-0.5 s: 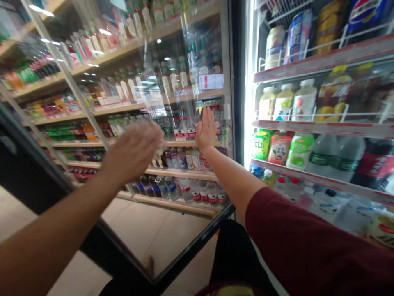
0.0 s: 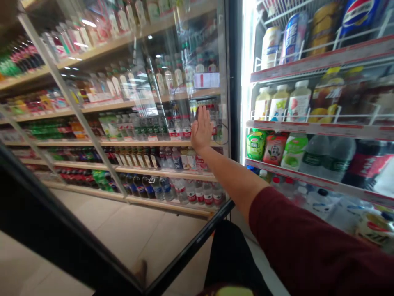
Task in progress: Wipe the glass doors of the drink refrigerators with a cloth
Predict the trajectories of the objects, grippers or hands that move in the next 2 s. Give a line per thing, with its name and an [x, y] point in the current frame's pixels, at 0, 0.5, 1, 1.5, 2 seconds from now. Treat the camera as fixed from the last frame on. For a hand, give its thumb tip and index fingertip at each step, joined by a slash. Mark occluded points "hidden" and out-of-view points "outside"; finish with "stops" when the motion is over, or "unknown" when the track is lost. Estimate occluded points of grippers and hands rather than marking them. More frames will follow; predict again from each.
pale patterned cleaning cloth: [133, 103] [127, 49] [200, 119] [198, 165] [117, 129]
right hand: [196, 122]/[198, 109] [212, 87]/[218, 81] [211, 92]/[217, 83] [212, 93]/[216, 85] [210, 98]/[216, 88]

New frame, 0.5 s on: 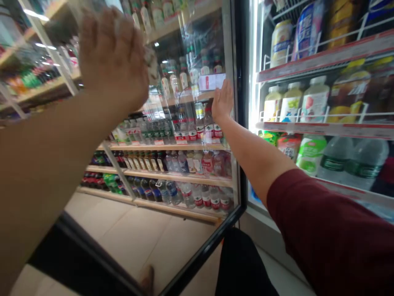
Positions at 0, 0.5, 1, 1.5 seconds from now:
pale patterned cleaning cloth: [130, 51] [207, 121] [206, 169] [121, 135]
left hand: [157, 74]/[149, 39] [213, 133]/[216, 119] [207, 179]/[214, 168] [158, 160]/[156, 136]
right hand: [219, 88]/[225, 81] [218, 93]/[224, 83] [219, 94]/[223, 85] [217, 99]/[223, 88]

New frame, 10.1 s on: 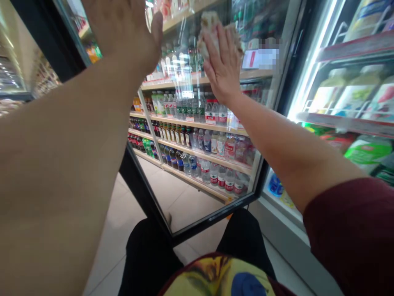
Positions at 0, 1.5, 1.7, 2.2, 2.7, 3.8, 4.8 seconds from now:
pale patterned cleaning cloth: [217, 39] [226, 2] [217, 20] [209, 62] [223, 12] [156, 14] outside
left hand: [167, 14]/outside [161, 22]/outside [162, 23]/outside [164, 17]/outside [158, 25]/outside [168, 23]/outside outside
right hand: [212, 52]/[213, 29] [210, 19]/outside [211, 34]/[210, 5] [204, 75]/[198, 54] [211, 21]/outside [211, 2]/outside [226, 51]/[228, 25]

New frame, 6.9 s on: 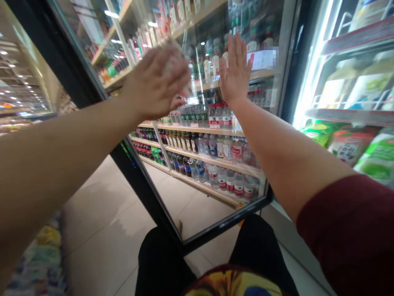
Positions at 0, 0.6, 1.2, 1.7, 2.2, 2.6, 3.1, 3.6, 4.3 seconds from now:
pale patterned cleaning cloth: [174, 70] [155, 51] [138, 54] [145, 68] [178, 85] [174, 60] [189, 87] [185, 84] [195, 66]
left hand: [177, 91]/[180, 61] [172, 85]/[172, 53] [177, 101]/[168, 58] [174, 109]/[168, 67] [195, 109]/[197, 84] [185, 72]/[186, 48] [193, 111]/[202, 87] [189, 104]/[199, 89] [198, 60]/[202, 73]
right hand: [224, 60]/[223, 35] [225, 60]/[222, 37] [225, 61]/[222, 35] [225, 60]/[224, 38] [226, 61]/[226, 39] [227, 61]/[224, 37] [228, 62]/[230, 41] [228, 61]/[228, 41] [219, 50]/[208, 25]

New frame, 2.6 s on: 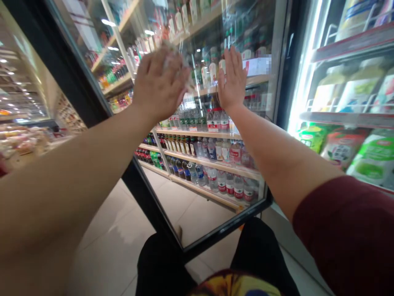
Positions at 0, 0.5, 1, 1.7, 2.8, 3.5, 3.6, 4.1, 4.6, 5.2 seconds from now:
pale patterned cleaning cloth: [172, 69] [187, 94] [183, 91] [193, 75] [180, 82] [188, 31] [181, 40] [182, 12] [181, 16] [180, 20]
left hand: [184, 81]/[184, 58] [191, 116]/[199, 94] [188, 110]/[197, 96] [195, 70]/[200, 81] [163, 64]/[148, 27] [161, 66]/[148, 27] [162, 65]/[149, 24] [163, 66]/[150, 22] [163, 64]/[148, 23] [165, 73]/[149, 21]
right hand: [223, 69]/[219, 47] [224, 70]/[225, 50] [224, 68]/[224, 50] [215, 59]/[204, 37] [186, 90]/[172, 68] [188, 40]/[184, 17] [179, 45]/[173, 33] [180, 16]/outside [211, 26]/outside [174, 19]/outside

